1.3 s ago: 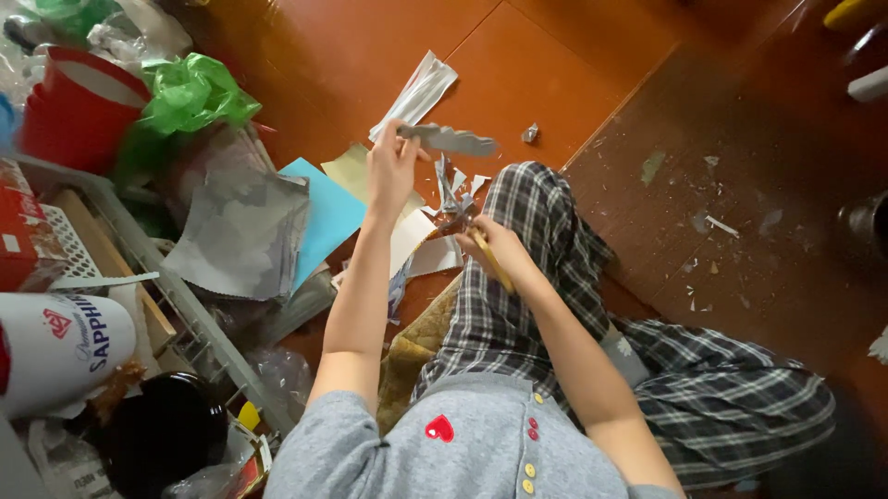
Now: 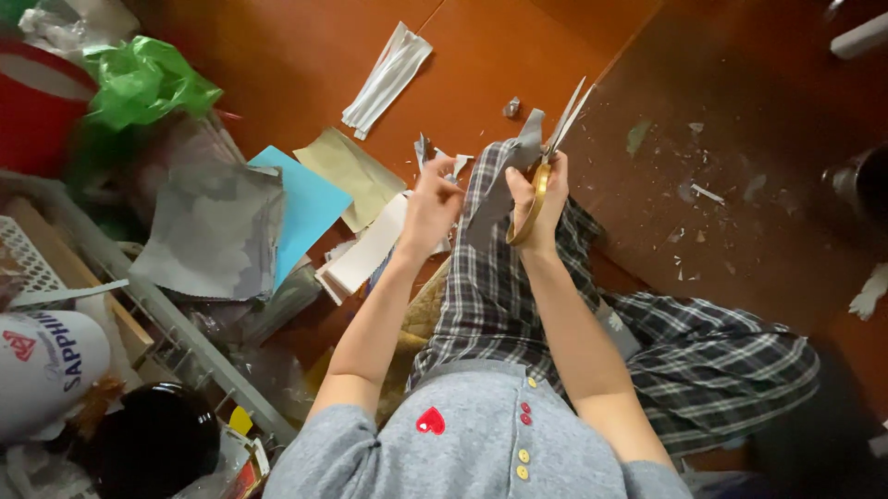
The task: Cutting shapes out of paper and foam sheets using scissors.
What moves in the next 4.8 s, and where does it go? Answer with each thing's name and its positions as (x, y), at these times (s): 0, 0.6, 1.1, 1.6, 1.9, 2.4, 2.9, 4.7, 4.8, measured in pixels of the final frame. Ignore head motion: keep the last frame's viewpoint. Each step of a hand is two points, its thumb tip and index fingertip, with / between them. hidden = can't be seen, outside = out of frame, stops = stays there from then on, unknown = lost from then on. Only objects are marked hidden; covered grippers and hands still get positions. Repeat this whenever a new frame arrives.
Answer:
gold-handled scissors: (544, 166) (551, 159) (540, 162) (564, 169) (603, 199) (708, 266) (811, 440) outside outside
gray wavy-cut paper strip: (502, 187) (496, 193) (487, 200) (455, 116) (422, 114) stops
dark gray paper sheet: hidden hidden hidden hidden hidden hidden (857, 441) (861, 414) outside
left hand: (460, 200)/(456, 161) (480, 217)/(492, 186) (472, 163)/(474, 162) (448, 161)/(447, 131) (419, 120)/(406, 103) (577, 265)/(580, 265) (588, 284)/(569, 273) (594, 267)/(582, 259) (596, 266)/(586, 259)
right hand: (509, 171)/(533, 157) (509, 167)/(534, 151) (502, 174)/(527, 159) (526, 174)/(544, 163) (572, 198)/(588, 190) (672, 260)/(676, 259) (765, 427)/(785, 430) (820, 430)/(820, 436) (844, 461)/(846, 465)

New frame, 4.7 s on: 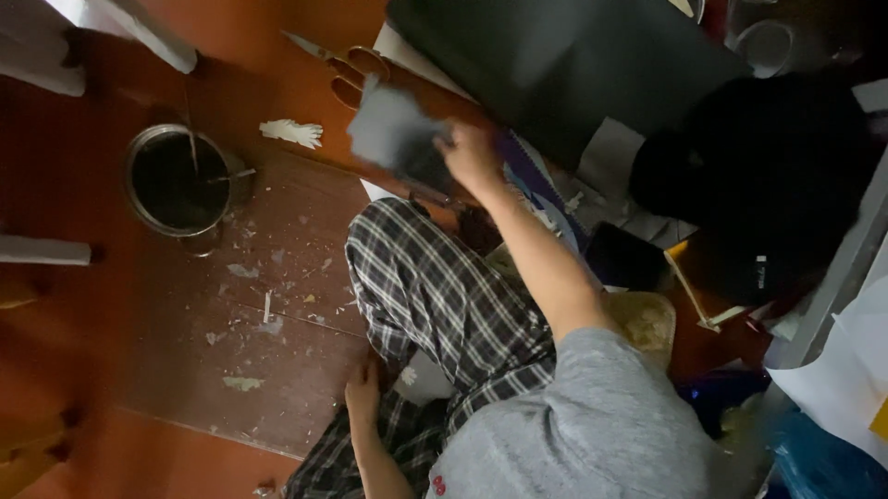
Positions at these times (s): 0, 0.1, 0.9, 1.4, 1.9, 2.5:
dark gray paper sheet: (400, 134) (425, 88) hidden hidden hidden hidden
left hand: (372, 363)/(372, 361) (371, 363)/(371, 360) outside outside outside outside
right hand: (434, 142)/(440, 136) (453, 119)/(457, 112) (325, 230)/(315, 222) (331, 212)/(329, 211) (327, 205)/(329, 207) (324, 230)/(327, 229)

